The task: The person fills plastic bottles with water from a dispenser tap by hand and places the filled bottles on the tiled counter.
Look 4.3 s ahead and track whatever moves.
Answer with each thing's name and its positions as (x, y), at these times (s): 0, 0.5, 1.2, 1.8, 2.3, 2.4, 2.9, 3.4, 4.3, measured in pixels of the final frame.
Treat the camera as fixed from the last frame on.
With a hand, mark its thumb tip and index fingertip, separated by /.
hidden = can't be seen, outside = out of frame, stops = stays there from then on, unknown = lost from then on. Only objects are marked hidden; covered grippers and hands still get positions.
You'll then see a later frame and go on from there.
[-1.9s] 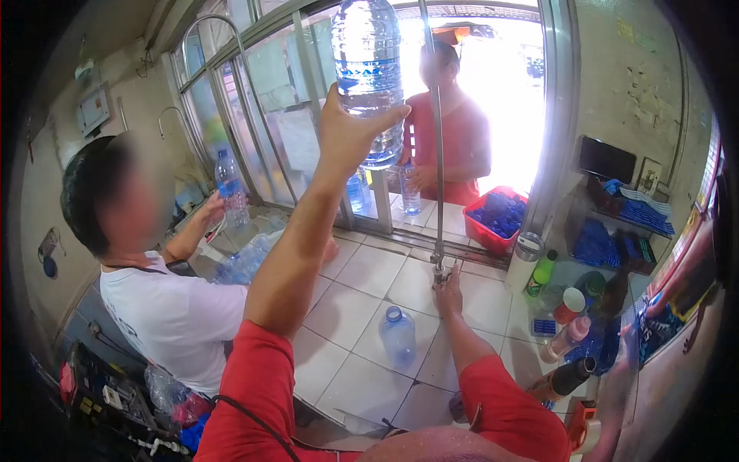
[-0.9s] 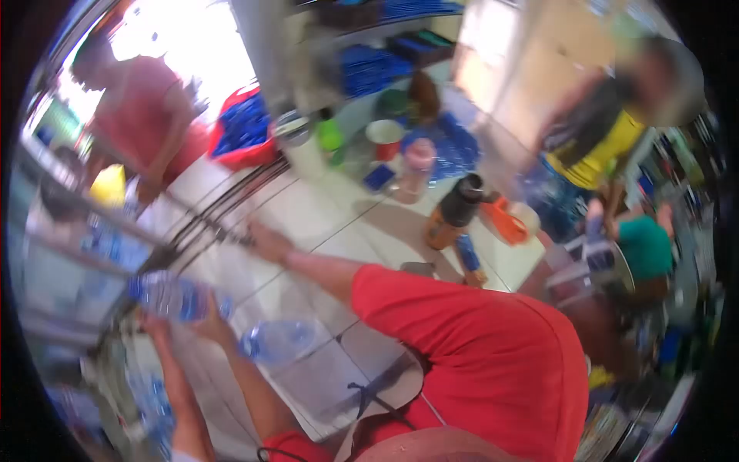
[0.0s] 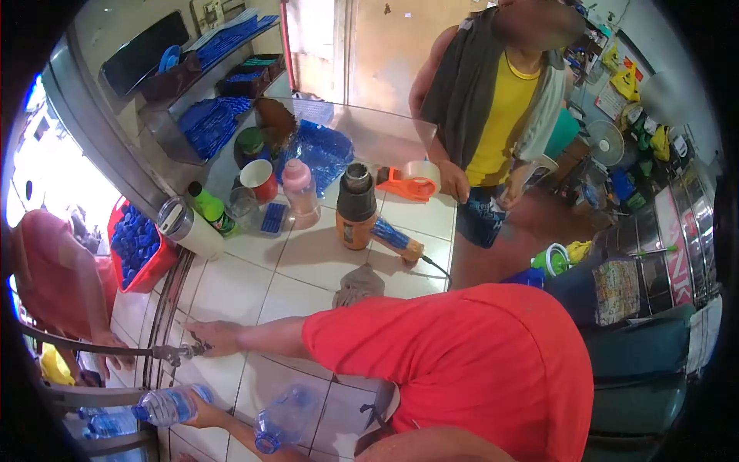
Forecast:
left hand: (184, 388)/(173, 407) (268, 448)/(230, 451) unknown

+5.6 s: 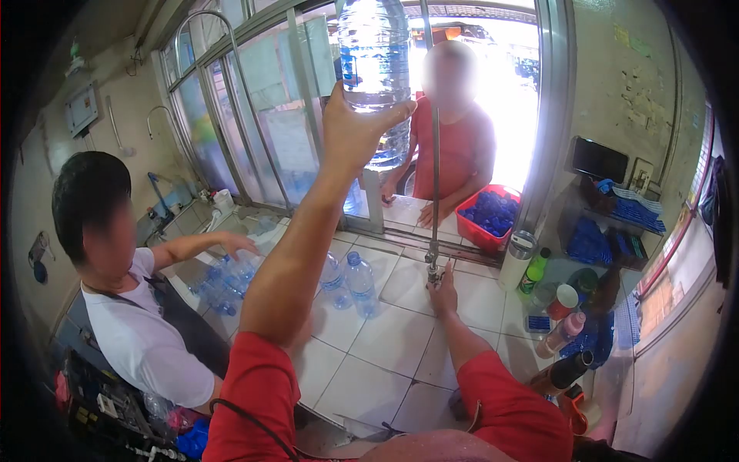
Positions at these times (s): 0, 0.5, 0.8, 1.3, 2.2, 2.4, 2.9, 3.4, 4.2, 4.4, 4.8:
clear plastic bottle with blue label: (375, 76) (375, 76) (389, 175) (409, 314) (396, 254) (395, 256) (395, 256) (395, 256) (395, 256) (395, 256) hidden
clear plastic bottle with blue label: (334, 281) (334, 281) (334, 281) (334, 281) (334, 281) (334, 281) (342, 295) (346, 303) (376, 95) (378, 88) (382, 79)
clear plastic bottle with blue label: (361, 284) (361, 284) (361, 284) (361, 284) (361, 284) (361, 284) (384, 322) (391, 342) stops
left hand: (410, 108)/(370, 89) (409, 107)/(364, 88) (414, 178)/(386, 148) (420, 343)/(406, 316) (335, 306)/(315, 295) (341, 293)/(321, 277) (357, 316)/(344, 295) (362, 326)/(347, 305) (406, 145)/(385, 112) (412, 123)/(380, 101) (416, 113)/(382, 95)

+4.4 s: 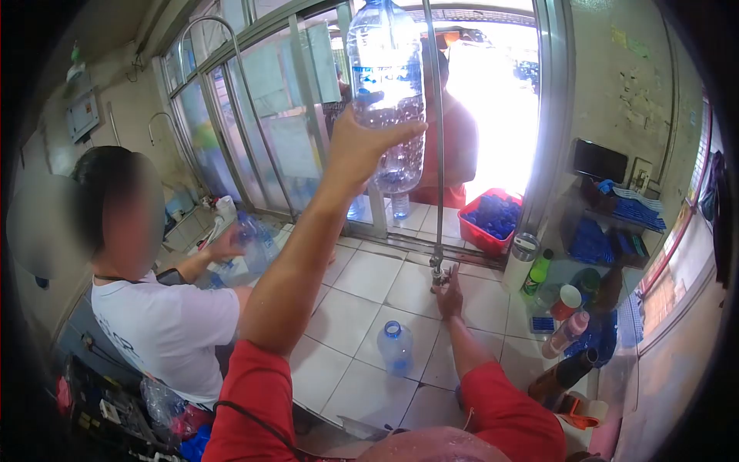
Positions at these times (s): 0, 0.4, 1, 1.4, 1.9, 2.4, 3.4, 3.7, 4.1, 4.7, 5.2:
clear plastic bottle with blue label: (387, 95) (390, 85) (390, 84) (389, 84) (388, 85) (389, 87) (386, 85) (385, 86) (384, 83) (385, 89) (375, 255)
left hand: (419, 129)/(387, 107) (423, 119)/(388, 102) (422, 118)/(386, 101) (421, 115)/(386, 99) (423, 119)/(392, 100) (424, 117)/(391, 102) (415, 117)/(397, 99) (413, 114)/(396, 97) (422, 116)/(386, 97) (413, 118)/(391, 101) (396, 286)/(380, 265)

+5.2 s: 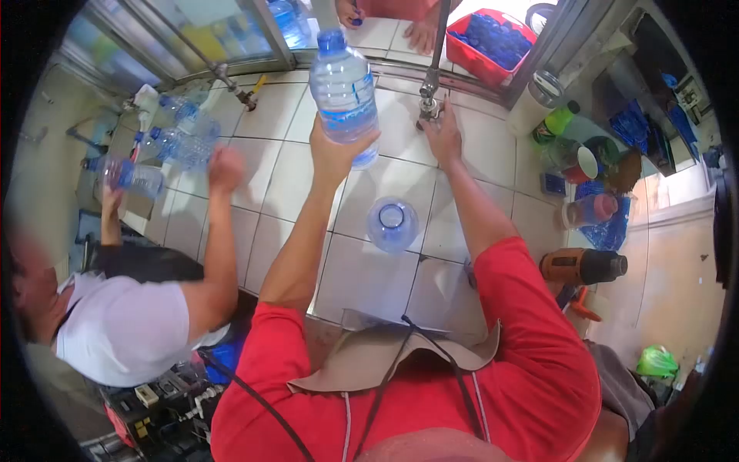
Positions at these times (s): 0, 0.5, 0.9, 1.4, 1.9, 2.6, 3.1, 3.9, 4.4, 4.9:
clear plastic bottle with blue label: (344, 100) (362, 76) (414, 0) (414, 0) (414, 0) hidden hidden hidden hidden hidden
clear plastic bottle with blue label: (393, 224) (393, 224) (393, 224) outside hidden hidden hidden hidden hidden hidden
metal tap valve handle: (430, 113) (429, 109) (431, 109) (434, 114) (432, 115) (436, 124) (474, 171) (474, 171) (432, 117) (429, 111)
left hand: (378, 136)/(347, 106) (386, 111)/(359, 91) (355, 209)/(355, 165) (357, 119)/(296, 45) unknown
right hand: (423, 124)/(447, 100) (421, 122)/(448, 98) (422, 123)/(446, 98) (424, 126)/(446, 101) (424, 123)/(447, 99) (424, 131)/(449, 104) (482, 279)/(512, 249) (542, 411)/(576, 407) (427, 135)/(454, 110) (425, 123)/(450, 97)

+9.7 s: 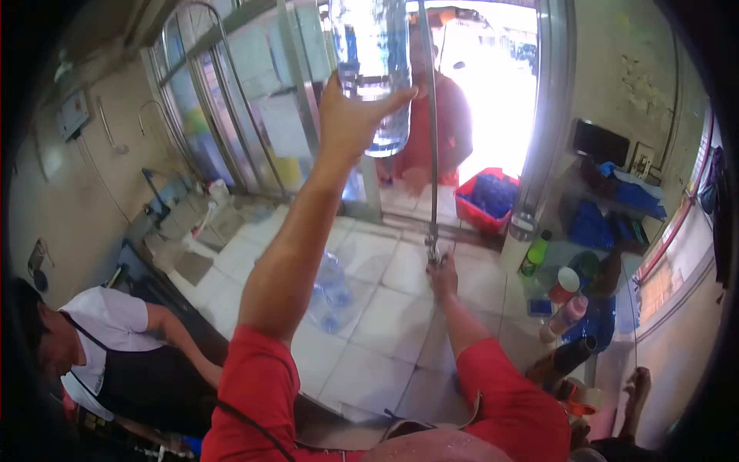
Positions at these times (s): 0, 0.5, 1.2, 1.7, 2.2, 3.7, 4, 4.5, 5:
clear plastic bottle with blue label: (372, 64) (407, 284) (396, 272) (392, 260) (387, 227) hidden hidden hidden hidden
clear plastic bottle with blue label: (322, 307) (322, 307) (322, 307) (322, 307) (314, 303) (380, 78) (378, 67) stops
clear plastic bottle with blue label: (334, 281) (334, 281) (334, 281) (334, 281) (327, 272) (314, 307) stops
left hand: (406, 99)/(378, 78) (421, 318)/(398, 289) (403, 300)/(399, 280) (391, 305)/(383, 291) (333, 327)/(304, 316) (408, 120)/(370, 88) (415, 100)/(382, 77) (412, 96)/(377, 73) (412, 94)/(376, 72)
right hand: (429, 269)/(448, 250) (406, 339)/(415, 294) (396, 305)/(409, 277) (391, 292)/(412, 271) (341, 304)/(350, 269) (430, 268)/(450, 248) stops

